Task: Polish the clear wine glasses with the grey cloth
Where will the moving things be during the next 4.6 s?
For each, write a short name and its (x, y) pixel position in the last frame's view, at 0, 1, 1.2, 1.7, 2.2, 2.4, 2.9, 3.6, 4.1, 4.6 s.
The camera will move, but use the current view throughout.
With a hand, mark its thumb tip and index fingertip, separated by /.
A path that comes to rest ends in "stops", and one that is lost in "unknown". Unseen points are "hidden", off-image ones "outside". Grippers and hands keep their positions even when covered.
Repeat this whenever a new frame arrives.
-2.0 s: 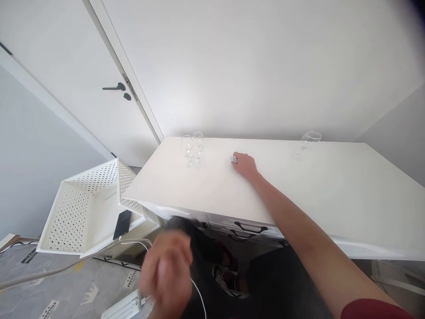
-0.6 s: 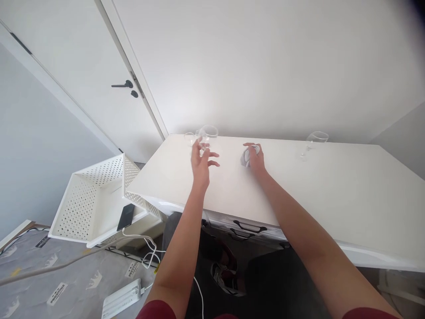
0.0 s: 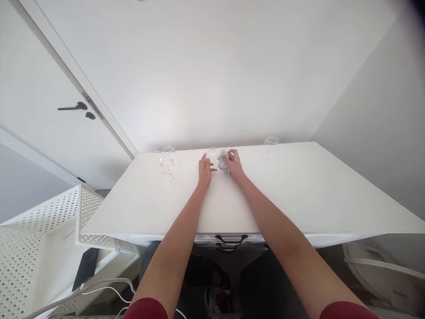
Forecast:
grey cloth: (223, 161) (211, 164) (211, 161) (209, 161) (203, 162) (206, 160) (210, 166) (212, 163) (213, 160) (221, 159)
clear wine glass: (212, 158) (199, 157) (201, 160) (201, 157) (196, 156) (200, 155) (205, 156) (207, 157) stops
left hand: (208, 157)/(208, 152) (204, 153)/(198, 151) (205, 152)/(197, 155) (200, 152)/(202, 155) (195, 151)/(197, 149) (199, 149)/(203, 148) (204, 151)/(209, 150) (204, 150)/(213, 152) (205, 151)/(209, 150) (211, 152)/(209, 151)
right hand: (223, 157)/(227, 154) (209, 165)/(213, 163) (210, 162)/(217, 162) (208, 162)/(207, 160) (202, 167)/(201, 155) (209, 162)/(205, 154) (210, 168)/(206, 153) (210, 165)/(207, 155) (213, 162)/(210, 154) (227, 155)/(225, 154)

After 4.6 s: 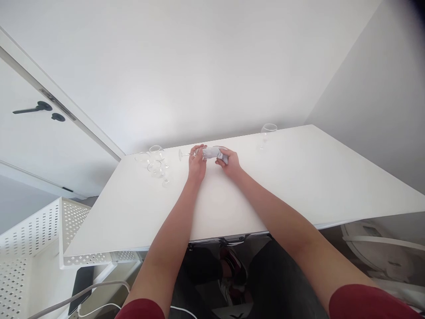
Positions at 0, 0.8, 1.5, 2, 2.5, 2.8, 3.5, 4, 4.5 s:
grey cloth: (214, 154) (233, 143) (216, 151) (218, 157) (211, 160) (213, 161) (221, 150) (218, 152) (222, 150)
clear wine glass: (200, 154) (227, 148) (198, 149) (194, 149) (189, 149) (187, 149) (216, 150) (215, 155) (218, 154)
left hand: (202, 148)/(200, 147) (214, 151)/(219, 154) (213, 152)/(207, 159) (209, 151)/(203, 159) (204, 149)/(198, 158) (202, 148)/(197, 158) (219, 154)/(220, 161) (221, 163)/(217, 167) (223, 167)/(217, 172)
right hand: (221, 149)/(218, 149) (235, 145)/(236, 139) (220, 152)/(220, 148) (225, 146)/(225, 140) (218, 147)/(217, 152) (213, 154)/(213, 157) (231, 137)/(222, 140) (219, 144)/(216, 148) (221, 146)/(225, 139)

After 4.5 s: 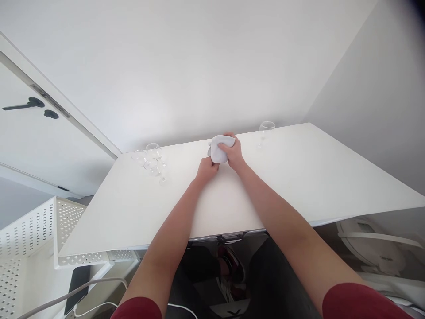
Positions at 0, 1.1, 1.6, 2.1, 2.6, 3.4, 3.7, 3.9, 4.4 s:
grey cloth: (220, 148) (216, 148) (226, 141) (211, 157) (212, 162) (219, 149) (205, 158) (202, 159) (210, 160)
clear wine glass: (216, 152) (216, 155) (228, 140) (206, 150) (203, 152) (202, 151) (194, 151) (194, 151) (200, 150)
left hand: (221, 165)/(216, 170) (221, 157)/(219, 157) (204, 150)/(204, 150) unknown
right hand: (220, 144)/(223, 137) (213, 148)/(212, 143) (224, 136)/(226, 136) (207, 152)/(211, 158) (205, 160)/(207, 162) (217, 143)/(218, 145) (205, 153)/(201, 156) (201, 158)/(201, 158) (206, 154)/(209, 160)

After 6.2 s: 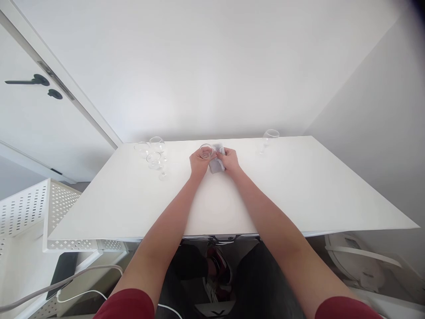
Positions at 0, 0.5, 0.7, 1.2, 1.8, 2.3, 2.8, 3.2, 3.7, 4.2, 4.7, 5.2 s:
grey cloth: (217, 159) (215, 160) (223, 152) (212, 154) (218, 159) (211, 166) (243, 171) (268, 169) (267, 170) (267, 169) stops
clear wine glass: (207, 152) (205, 148) (201, 148) (196, 143) (205, 143) (211, 146) (253, 152) (271, 151) (269, 153) (270, 151) (269, 151) (267, 148)
left hand: (217, 154)/(211, 151) (215, 153)/(209, 149) (215, 153)/(209, 150) (205, 147)/(203, 147) (208, 147)/(207, 149) (211, 153)/(211, 150) (211, 158)/(210, 154) (211, 158)/(210, 155) (209, 157)/(211, 155) stops
right hand: (213, 151)/(217, 155) (211, 152)/(213, 154) (220, 146)/(222, 147) (209, 151)/(208, 150) (215, 159)/(212, 157) (213, 171)/(209, 169) (247, 177)/(242, 168) (270, 175)/(268, 167) stops

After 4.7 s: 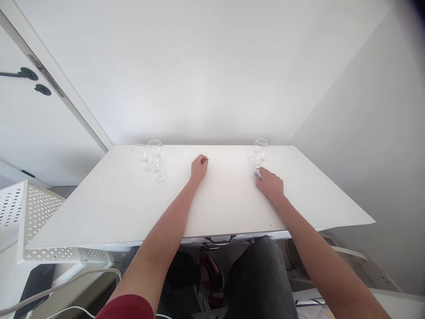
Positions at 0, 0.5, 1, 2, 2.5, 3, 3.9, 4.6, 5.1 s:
grey cloth: (258, 174) (257, 171) (257, 172) (244, 176) (159, 168) (215, 155) (207, 158) stops
clear wine glass: (153, 164) (153, 164) (153, 164) (153, 164) (152, 165) (207, 139) (192, 152) (194, 151) (195, 150)
left hand: (206, 162)/(208, 162) (207, 163)/(209, 162) (207, 163)/(209, 162) (202, 160)/(204, 160) (196, 158)/(197, 157) (205, 157)/(207, 152) (192, 148)/(197, 148) (193, 146)/(196, 143) (198, 147)/(201, 148)
right hand: (261, 178)/(258, 171) (260, 176)/(258, 170) (260, 177)/(257, 168) (246, 178)/(245, 176) (163, 177)/(156, 157) (211, 145)/(212, 148) (206, 156)/(206, 156) (204, 160)/(198, 153) (202, 162)/(198, 154)

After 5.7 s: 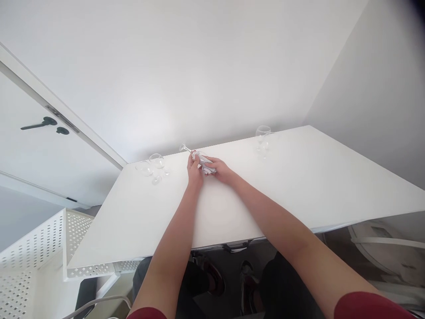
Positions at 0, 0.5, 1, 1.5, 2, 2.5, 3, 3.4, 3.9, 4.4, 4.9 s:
grey cloth: (205, 165) (204, 163) (205, 162) (206, 162) (204, 163) (208, 162) (223, 151) (222, 148) (212, 158) (219, 161) (219, 163)
clear wine glass: (196, 156) (195, 155) (196, 154) (198, 153) (197, 154) (197, 156) (214, 151) (216, 153) (196, 157) stops
left hand: (196, 153)/(196, 150) (197, 153)/(199, 151) (194, 153)/(200, 154) (195, 153)/(200, 153) (195, 153)/(200, 152) (198, 154)/(198, 152) (200, 152)/(214, 159) (217, 167)/(217, 162) (208, 156)/(201, 158) stops

